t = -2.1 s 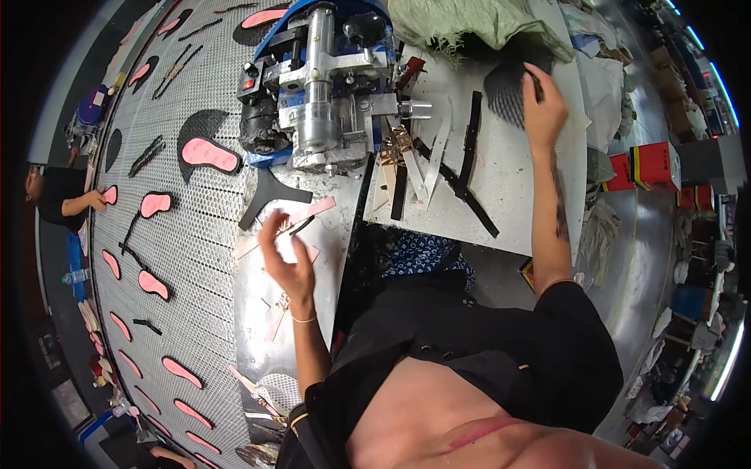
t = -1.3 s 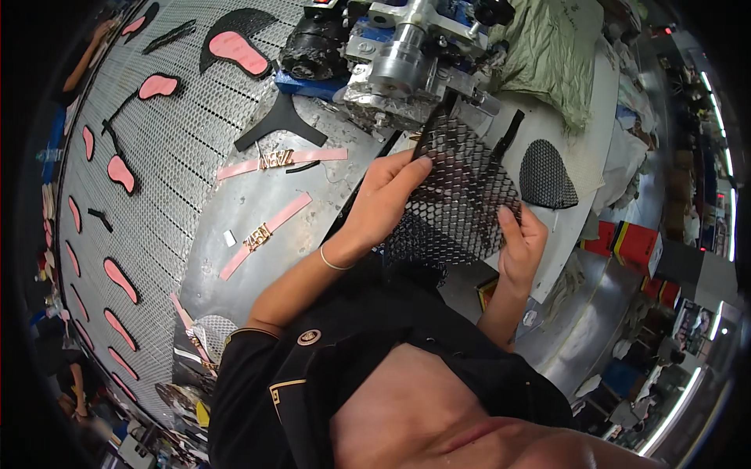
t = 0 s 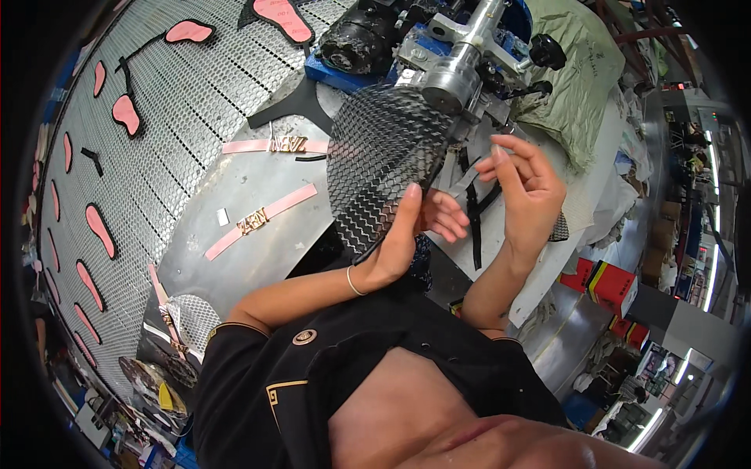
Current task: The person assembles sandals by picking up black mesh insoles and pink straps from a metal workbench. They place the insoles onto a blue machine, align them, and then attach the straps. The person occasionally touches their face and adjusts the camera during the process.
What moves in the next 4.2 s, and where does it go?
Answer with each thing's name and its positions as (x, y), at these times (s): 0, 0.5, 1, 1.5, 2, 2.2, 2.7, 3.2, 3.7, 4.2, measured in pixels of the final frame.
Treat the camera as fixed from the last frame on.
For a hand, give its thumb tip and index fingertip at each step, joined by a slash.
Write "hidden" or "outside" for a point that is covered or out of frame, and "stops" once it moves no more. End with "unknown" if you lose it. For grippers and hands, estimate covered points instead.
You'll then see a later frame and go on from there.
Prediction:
black mesh shoe piece: (381, 164) (86, 143) (173, 82) (209, 48) stops
black mesh shoe piece: (559, 227) (559, 227) (559, 227) (559, 227) (559, 227) (559, 227) (558, 205) (464, 225) (428, 207) (378, 188)
pink insole with black edge: (189, 32) (189, 32) (189, 32) (189, 22) (192, 69) (206, 68) stops
left hand: (410, 184)/(458, 211) (131, 152)/(126, 146) (222, 49)/(197, 38) (220, 18)/(181, 25) (234, 100)/(200, 78) (244, 101)/(214, 73) (407, 226)/(427, 184) (444, 187)/(466, 203) (388, 141)/(417, 159) (409, 235)/(431, 238)
right hand: (497, 152)/(495, 140) (432, 191)/(425, 190) (418, 198)/(416, 194) (420, 199)/(417, 196) (424, 195)/(420, 192) (512, 198)/(529, 188) (562, 229)/(561, 220) (505, 233)/(506, 211) (487, 185)/(481, 175) (477, 179)/(482, 161)

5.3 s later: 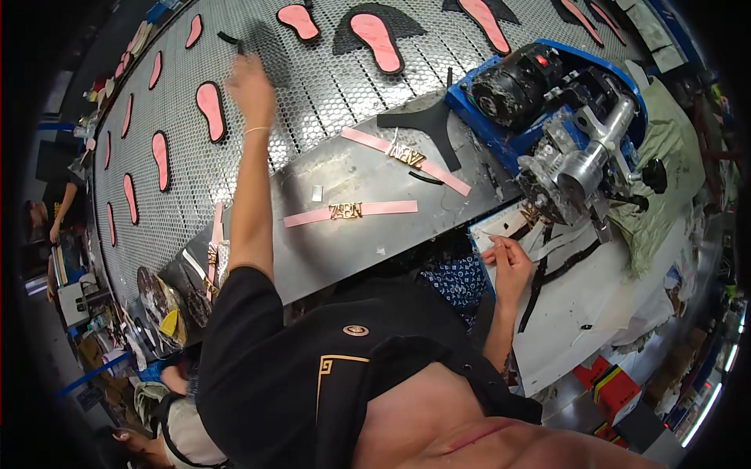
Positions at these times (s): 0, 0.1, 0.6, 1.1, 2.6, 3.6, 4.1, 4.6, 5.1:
black mesh shoe piece: (268, 53) (288, 65) (363, 31) stops
pink insole with black edge: (298, 21) (298, 21) (302, 15) outside (272, 6) (354, 55) stops
black strap: hidden hidden hidden outside (352, 1) (480, 126) (359, 28) (295, 10) (295, 10)
left hand: (254, 77)/(251, 56) (282, 80)/(277, 66) (303, 43)/(290, 20) (305, 14)/(259, 10) (260, 77)/(251, 11) (380, 123)/(382, 99) outside/(358, 1) (374, 36)/(353, 10) (334, 142)/(319, 113)
right hand: (498, 241)/(491, 238) (500, 242)/(493, 238) (498, 246)/(493, 242) (500, 246)/(495, 242) (433, 184)/(483, 136) (430, 163)/(449, 133) (427, 222)/(445, 176) (586, 256)/(595, 246) (653, 211)/(664, 209)

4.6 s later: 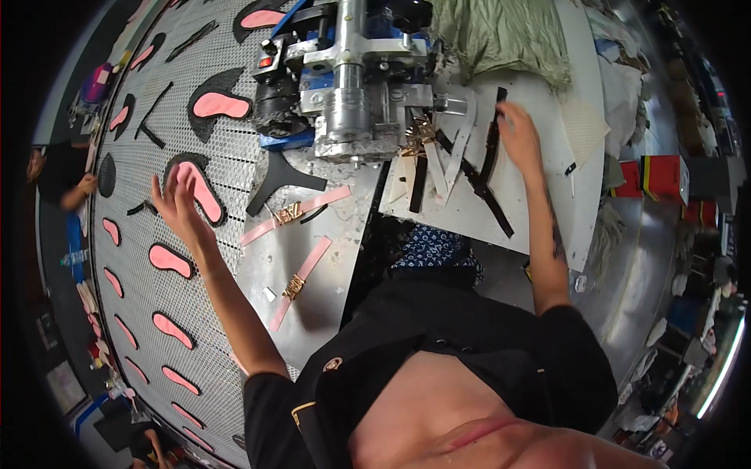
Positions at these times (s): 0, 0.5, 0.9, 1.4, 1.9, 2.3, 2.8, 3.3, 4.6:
black mesh shoe piece: hidden hidden hidden hidden (532, 68) (462, 154) (468, 217) (406, 212) (176, 376)
left hand: (180, 180)/(159, 175) (237, 258)/(213, 250) (248, 258)/(226, 250) (251, 258)/(228, 248) (246, 263)/(231, 247) (453, 302)/(449, 233) (434, 223)/(441, 235) (342, 199)/(377, 201) (212, 326)/(200, 310)
right hand: (503, 119)/(501, 103) (516, 20)/(522, 8) (498, 48)/(505, 35) (500, 61)/(501, 55) (584, 67)/(579, 59) (563, 214)/(552, 181) (513, 228)/(505, 221) (458, 205)/(447, 203) (403, 221)/(399, 223)

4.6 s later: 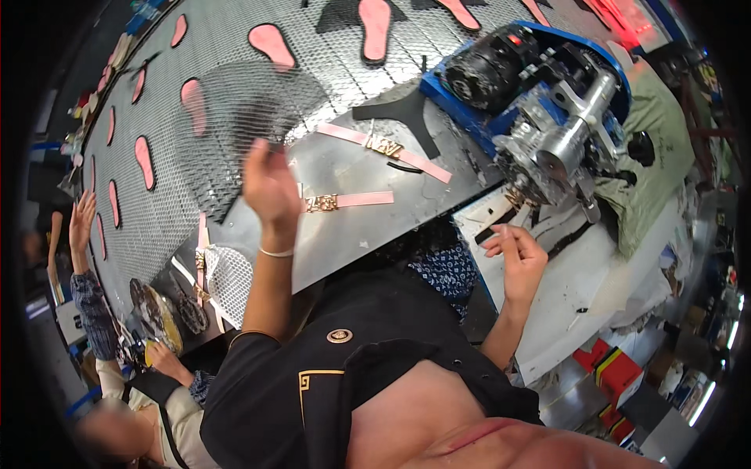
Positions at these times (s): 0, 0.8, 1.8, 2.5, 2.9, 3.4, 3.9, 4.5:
black mesh shoe piece: (241, 123) (260, 79) (313, 29) stops
pink insole with black edge: (272, 46) (272, 46) outside (300, 66) (287, 45) (336, 48) stops
left hand: (257, 144)/(261, 119) (284, 67)/(264, 52) outside (322, 61)/(287, 39) (308, 34)/(262, 20) (340, 45)/(302, 19) (375, 128)/(354, 81) (446, 231)/(467, 221)
right hand: (506, 229)/(496, 228) (495, 232)/(487, 229) (498, 232)/(490, 230) (496, 230)/(489, 228) (494, 232)/(488, 229) (554, 242)/(557, 237) (602, 214)/(612, 209) (628, 280)/(630, 271)

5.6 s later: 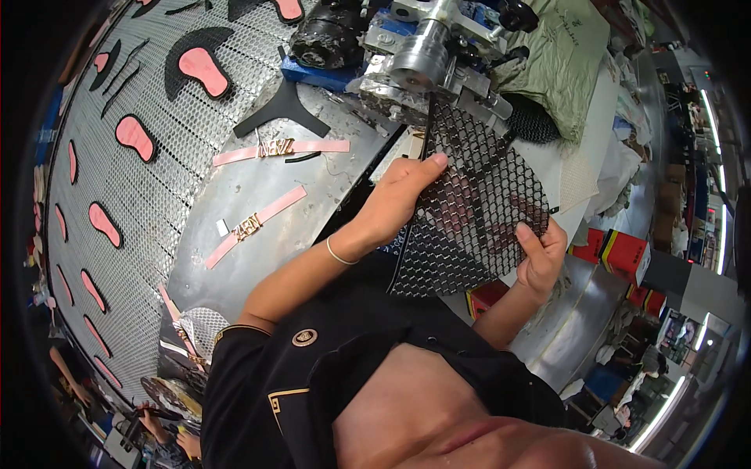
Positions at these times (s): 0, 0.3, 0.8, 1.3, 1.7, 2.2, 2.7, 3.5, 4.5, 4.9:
black mesh shoe piece: (469, 205) (448, 186) (384, 175) (301, 165) (62, 256) (131, 176) (155, 108) stops
black mesh shoe piece: hidden hidden hidden hidden hidden hidden hidden hidden (529, 121) (533, 140)
pink insole with black edge: (136, 137) (136, 137) (136, 137) (136, 137) (136, 137) (136, 137) (137, 107) (135, 122) (173, 119) (173, 119)
left hand: (441, 156)/(460, 188) (405, 135)/(433, 156) (377, 212)/(398, 221) (320, 191)/(365, 189) (100, 247)/(84, 248) (154, 166)/(144, 149) (167, 105)/(135, 110) (157, 122)/(127, 139) (243, 161)/(220, 132) (325, 200)/(341, 178)
right hand: (518, 229)/(515, 202) (502, 194)/(495, 173) (455, 145)/(449, 137) (472, 161)/(458, 153) (433, 183)/(424, 181) (400, 192)/(394, 191) (406, 191)/(399, 190) (404, 192)/(397, 192) (525, 137)/(529, 137) (562, 146)/(560, 148)

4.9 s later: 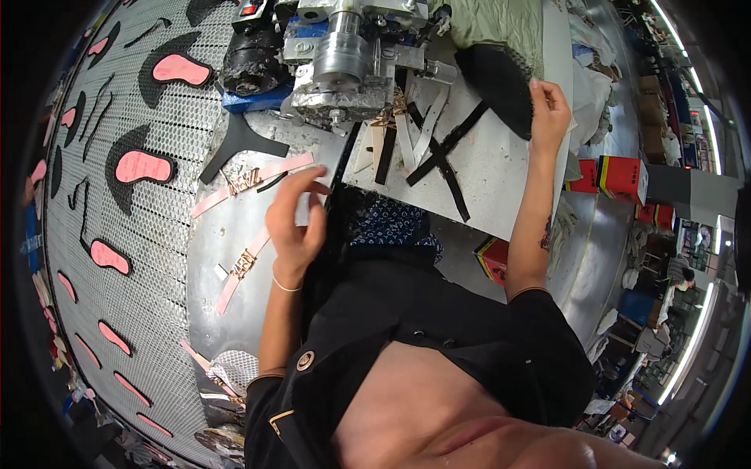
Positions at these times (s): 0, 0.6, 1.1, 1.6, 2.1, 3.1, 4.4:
black mesh shoe piece: (502, 84) (496, 195) (457, 189) (464, 186) (428, 191) (318, 207) (127, 271)
black mesh shoe piece: hidden hidden hidden (543, 158) (406, 245) stops
black mesh shoe piece: (481, 68) (452, 112) stops
left hand: (311, 197)/(320, 171) (442, 213)/(465, 182) (430, 204)/(420, 200) (410, 210)/(419, 185) (390, 195)/(406, 200) (360, 239)/(396, 251) (138, 270)/(122, 266)
right hand: (532, 82)/(532, 85) (574, 140)/(560, 138) (506, 181)/(496, 171) (564, 157)/(552, 151) (480, 205)/(469, 191) (399, 158)/(397, 150) (386, 196)/(382, 194)

